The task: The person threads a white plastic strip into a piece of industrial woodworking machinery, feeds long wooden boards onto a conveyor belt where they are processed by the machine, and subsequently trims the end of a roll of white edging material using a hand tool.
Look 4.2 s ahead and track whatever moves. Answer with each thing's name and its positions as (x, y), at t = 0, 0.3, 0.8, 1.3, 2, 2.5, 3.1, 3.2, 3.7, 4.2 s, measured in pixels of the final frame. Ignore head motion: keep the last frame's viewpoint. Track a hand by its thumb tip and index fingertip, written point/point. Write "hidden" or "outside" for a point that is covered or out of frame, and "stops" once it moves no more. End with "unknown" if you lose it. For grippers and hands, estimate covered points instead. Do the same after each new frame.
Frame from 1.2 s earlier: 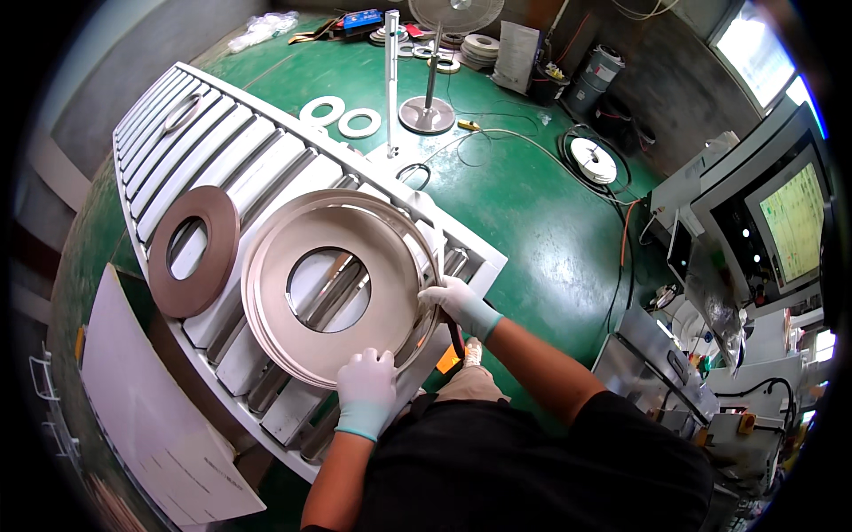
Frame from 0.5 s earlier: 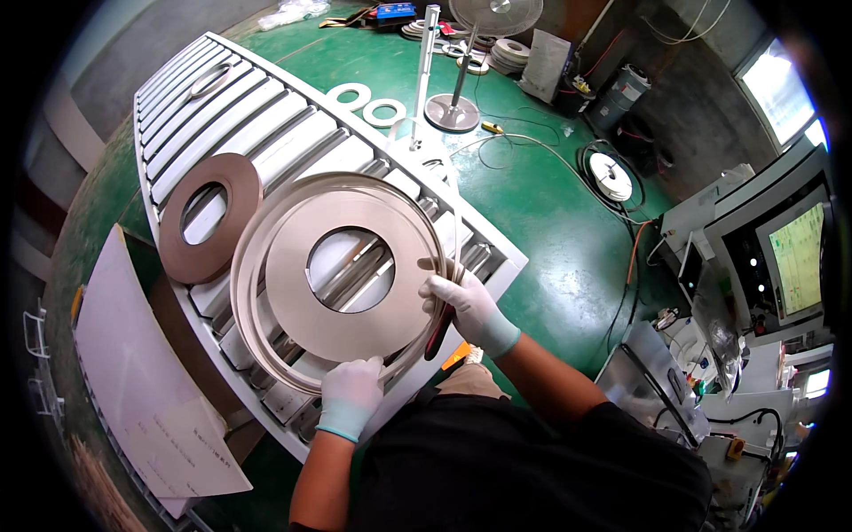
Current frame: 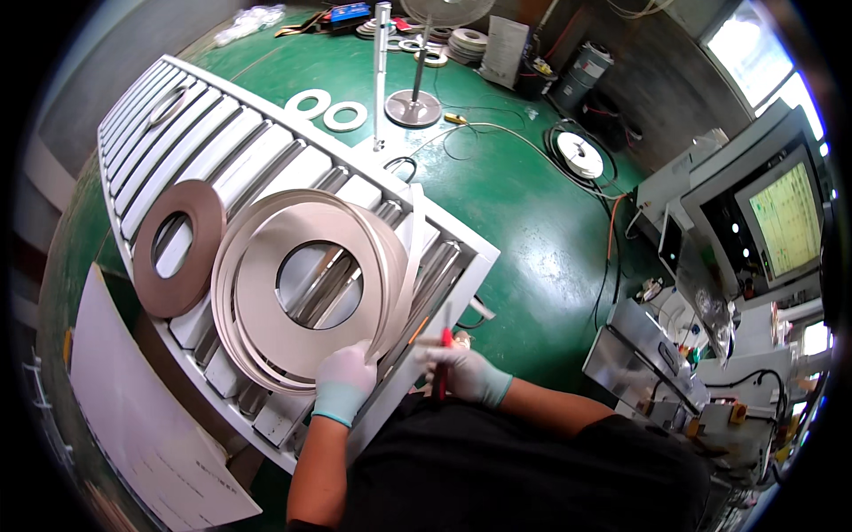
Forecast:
loose coil of beige edging strip: (304, 291) (313, 293) (314, 294) (306, 293) (248, 300) (196, 306) (280, 298) (302, 307) (308, 306) (338, 302)
red-handled scissors: (443, 356) (431, 311) (420, 300) (415, 319) (432, 317) (415, 278) (429, 300) (425, 303) (456, 310) (447, 368)
left hand: (375, 355)/(368, 348) (376, 361)/(376, 342) (375, 367)/(377, 343) (375, 367)/(367, 359) (291, 392)/(290, 382) (254, 400)/(253, 386) (347, 378)/(341, 362) (374, 373)/(371, 355) (371, 379)/(370, 376) (405, 376)/(401, 376)
right hand: (427, 351)/(417, 344) (414, 306)/(411, 296) (400, 295)/(401, 295) (397, 291)/(390, 297) (422, 309)/(411, 308) (400, 285)/(404, 289) (411, 305)/(414, 303) (406, 307)/(410, 306) (447, 313)/(442, 302) (455, 381)/(452, 363)

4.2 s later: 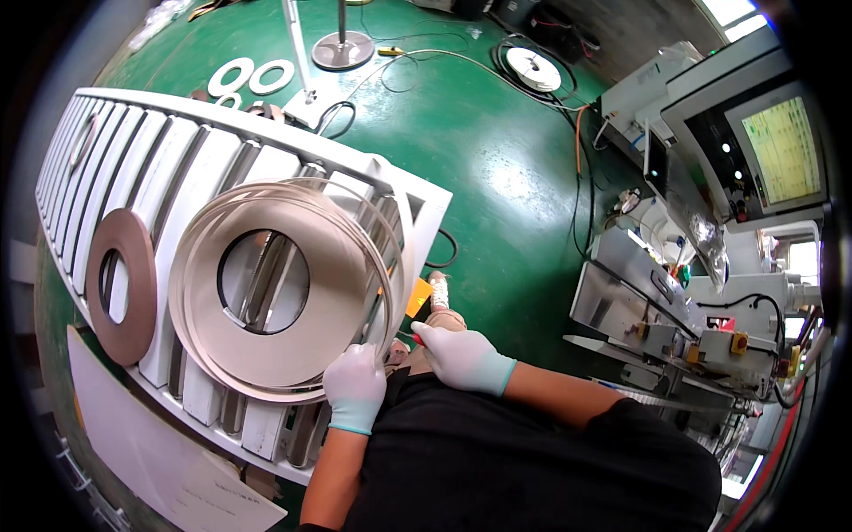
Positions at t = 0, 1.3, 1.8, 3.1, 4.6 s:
loose coil of beige edging strip: (282, 293) (287, 281) (292, 279) (295, 279) (287, 280)
red-handled scissors: (417, 339) (414, 328) hidden (421, 333) (397, 334)
left hand: (373, 356)/(370, 357) (385, 345)/(380, 337) (391, 342)/(386, 339) (397, 341)/(390, 341) (371, 348)/(367, 343)
right hand: (429, 353)/(421, 331) (430, 340)/(430, 334) (427, 340)/(429, 333) (426, 340)/(430, 333) (404, 349)/(406, 337)

